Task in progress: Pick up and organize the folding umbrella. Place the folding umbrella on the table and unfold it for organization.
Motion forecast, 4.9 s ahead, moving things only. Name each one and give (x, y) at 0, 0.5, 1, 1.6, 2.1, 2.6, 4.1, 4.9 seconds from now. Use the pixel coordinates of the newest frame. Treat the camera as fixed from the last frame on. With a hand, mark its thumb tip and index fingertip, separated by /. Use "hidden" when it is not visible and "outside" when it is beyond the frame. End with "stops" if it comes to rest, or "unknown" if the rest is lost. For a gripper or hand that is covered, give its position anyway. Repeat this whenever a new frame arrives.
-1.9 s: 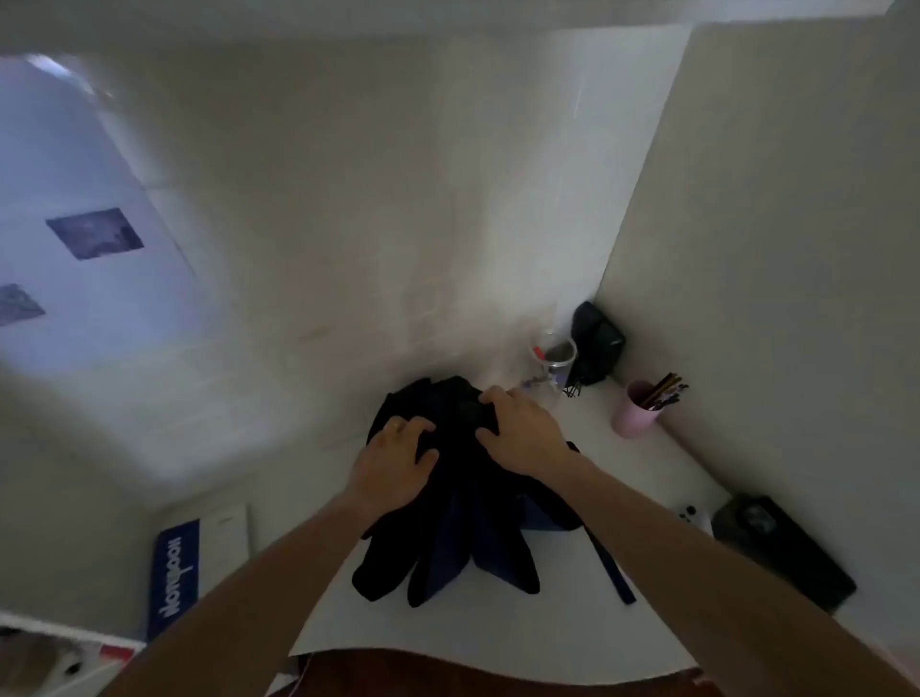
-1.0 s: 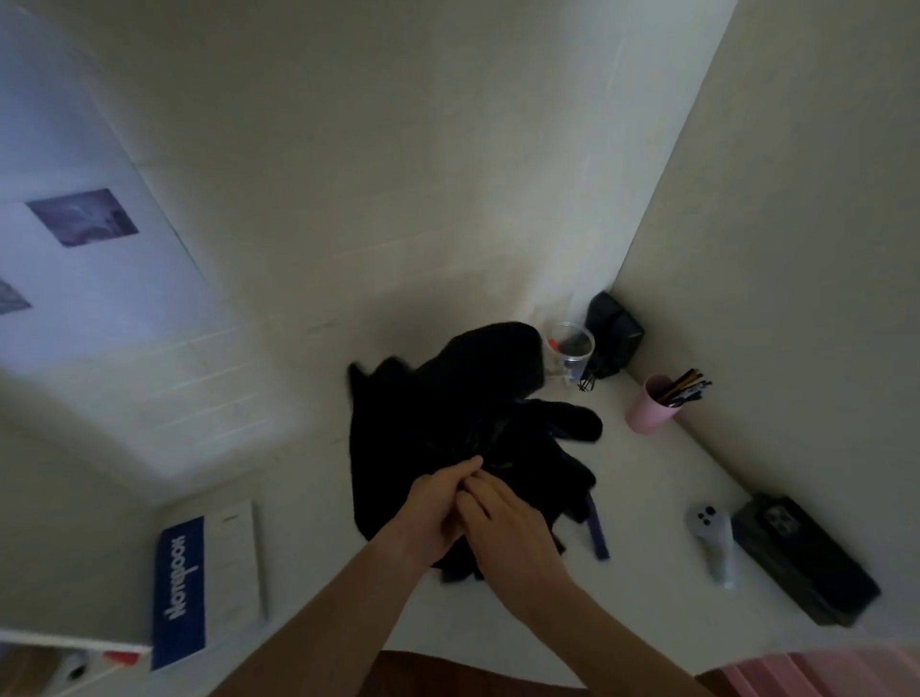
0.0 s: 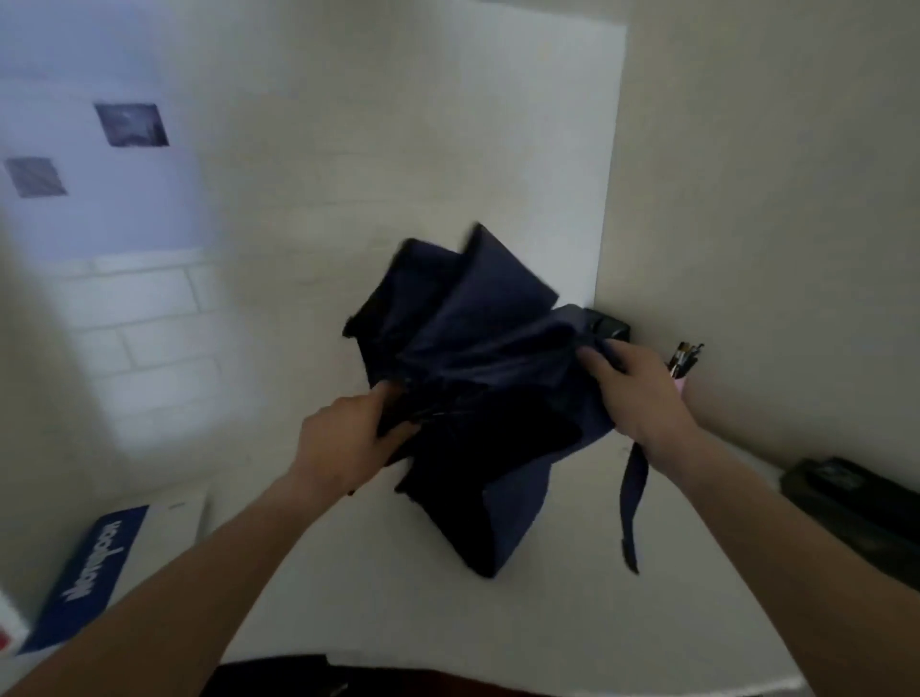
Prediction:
navy blue folding umbrella: (482, 388) (441, 347) (459, 370) (394, 456) (391, 487) (379, 489) (334, 499) (353, 508)
left hand: (416, 423)/(394, 396) (405, 453)/(380, 462) (318, 403)/(328, 421) (349, 476)/(343, 458) (403, 539)/(392, 488) (450, 566)/(450, 557) (289, 476)/(360, 498) (331, 645)/(322, 609)
right hand: (580, 348)/(576, 374) (643, 338)/(742, 451) (818, 370)/(780, 388) (517, 522)/(516, 525) (483, 565)/(476, 567) (500, 547)/(486, 500) (339, 417)/(342, 451) (384, 656)/(361, 646)

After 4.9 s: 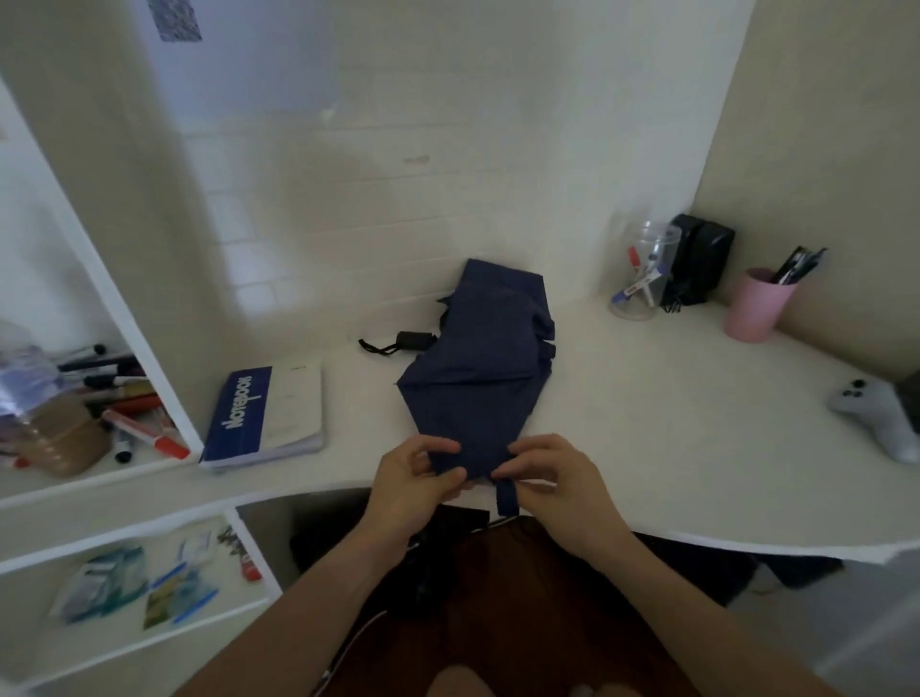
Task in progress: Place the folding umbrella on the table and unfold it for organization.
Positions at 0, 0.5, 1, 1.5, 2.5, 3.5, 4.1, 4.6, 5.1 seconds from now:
navy blue folding umbrella: (482, 366) (482, 373) (482, 367) (487, 385) (534, 382) (536, 386) (536, 386) (534, 394) (529, 400)
left hand: (465, 476)/(454, 449) (464, 478)/(456, 450) (460, 476)/(451, 458) (427, 370)/(413, 330) (490, 383)/(481, 382) (483, 382)/(492, 383) (508, 393)/(513, 388) (515, 422)/(518, 439) (515, 471)/(493, 499)
right hand: (512, 489)/(495, 478) (500, 558)/(511, 541) (501, 410)/(521, 413) (538, 384)/(565, 355) (579, 366)/(580, 363) (585, 400)/(586, 396) (597, 374)/(591, 384) (585, 414)/(580, 419) (586, 446)/(599, 430)

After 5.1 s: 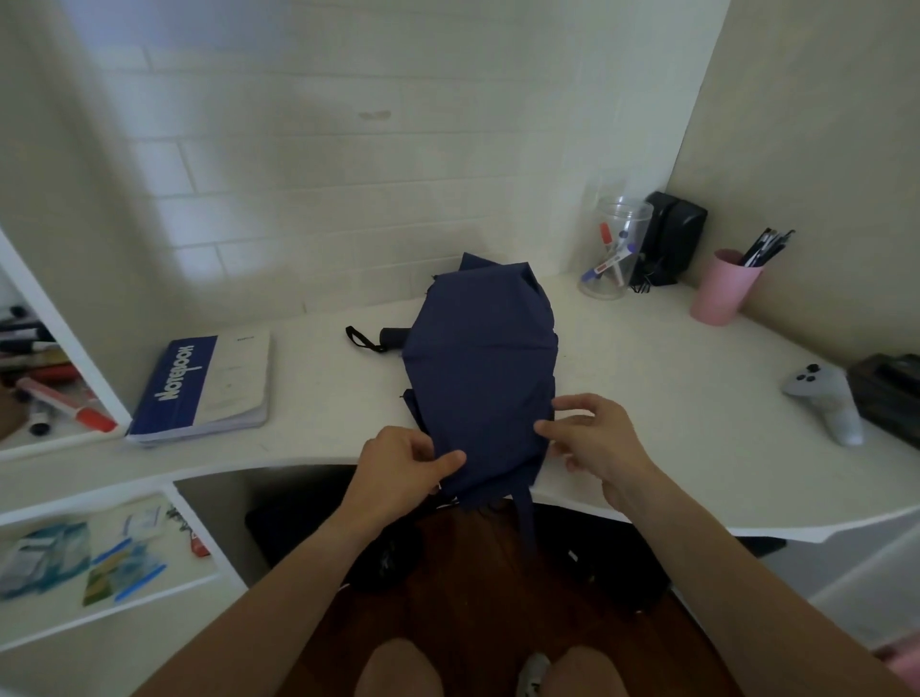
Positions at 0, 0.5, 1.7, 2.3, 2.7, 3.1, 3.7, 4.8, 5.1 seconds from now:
left hand: (462, 449)/(437, 478) (461, 417)/(436, 412) (458, 438)/(460, 395) (455, 462)/(476, 411) (455, 459)/(471, 417) (461, 310)/(462, 301) (436, 363)/(447, 368) (453, 445)/(459, 427) (444, 442)/(452, 431)
right hand: (537, 425)/(553, 409) (506, 458)/(494, 412) (497, 444)/(487, 395) (523, 319)/(536, 315) (522, 365)/(531, 353) (538, 354)/(538, 356) (528, 379)/(532, 375) (535, 405)/(557, 393) (531, 433)/(550, 406)

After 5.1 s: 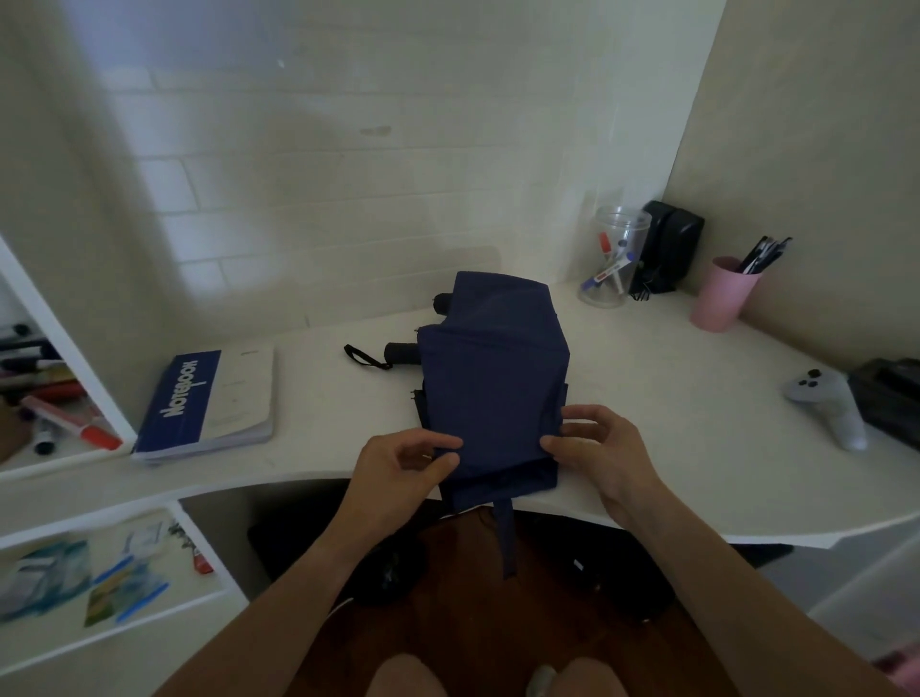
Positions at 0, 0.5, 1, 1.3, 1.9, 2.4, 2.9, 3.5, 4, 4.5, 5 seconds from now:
left hand: (452, 455)/(460, 443) (463, 486)/(465, 452) (469, 449)/(455, 467) (445, 395)/(440, 381) (432, 355)/(431, 367) (440, 408)/(449, 384) (451, 470)/(445, 379) (471, 475)/(484, 419) (474, 456)/(488, 415) (469, 464)/(484, 414) (469, 475)/(482, 417)
right hand: (539, 443)/(557, 416) (544, 468)/(536, 435) (532, 445)/(534, 423) (537, 457)/(539, 411) (536, 466)/(534, 402) (511, 479)/(491, 408) (501, 472)/(493, 417) (514, 445)/(508, 401) (520, 471)/(507, 414) (513, 297)/(507, 289) (529, 282)/(535, 268)

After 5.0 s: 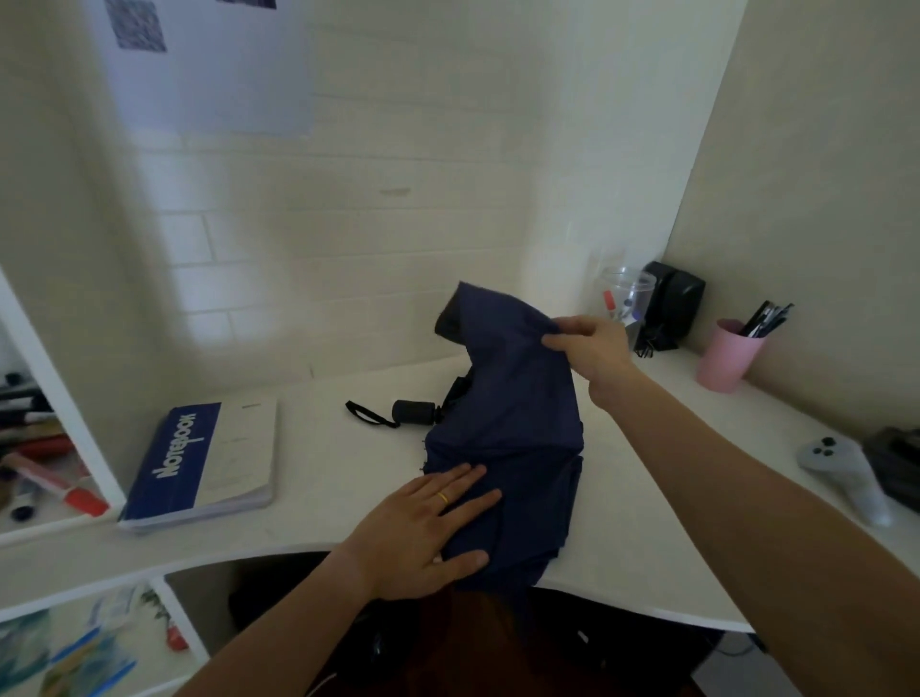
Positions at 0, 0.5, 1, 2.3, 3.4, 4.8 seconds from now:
navy blue folding umbrella: (510, 438) (500, 456) (503, 465) (505, 466) (507, 457) (515, 481)
left hand: (485, 550)/(497, 485) (491, 554)/(482, 481) (463, 469)/(472, 464) (475, 535)/(491, 495) (488, 541)/(502, 489) (483, 493)/(484, 471)
right hand: (544, 344)/(550, 329) (562, 432)/(567, 417) (564, 495)/(573, 452) (555, 528)/(523, 474) (556, 426)/(566, 418) (565, 457)/(561, 450)

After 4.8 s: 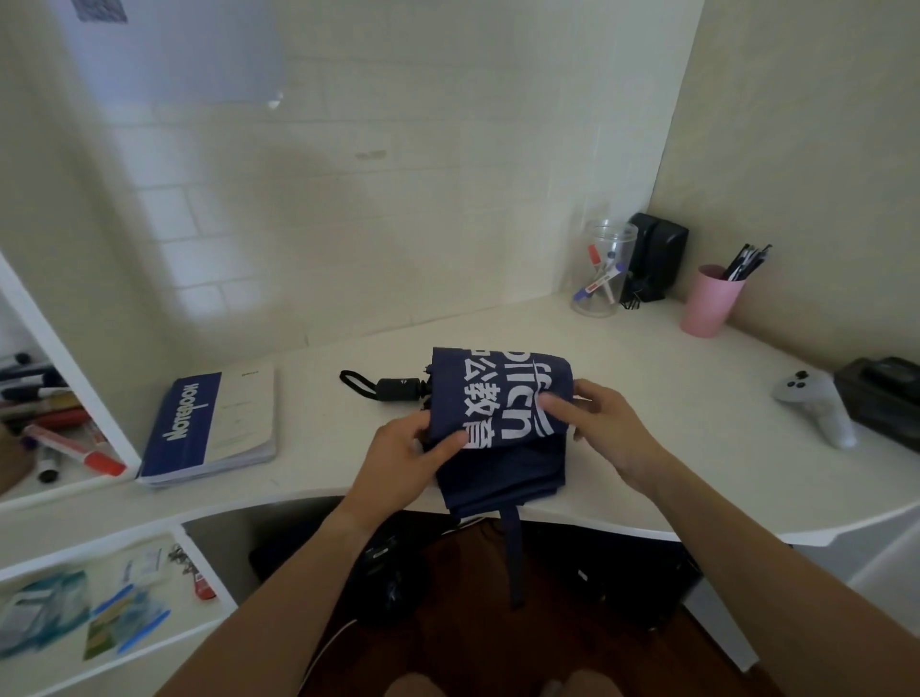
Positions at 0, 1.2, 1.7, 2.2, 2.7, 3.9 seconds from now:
navy blue folding umbrella: (497, 423) (495, 435) (495, 435) (492, 435) (487, 418) (487, 403)
left hand: (467, 434)/(468, 414) (450, 464)/(460, 442) (467, 497)/(456, 459) (492, 496)/(498, 441) (486, 467)/(501, 425) (485, 472)/(501, 436)
right hand: (543, 398)/(541, 392) (554, 480)/(553, 408) (509, 480)/(499, 426) (517, 384)/(513, 361) (509, 382)/(513, 370) (529, 393)/(547, 328)

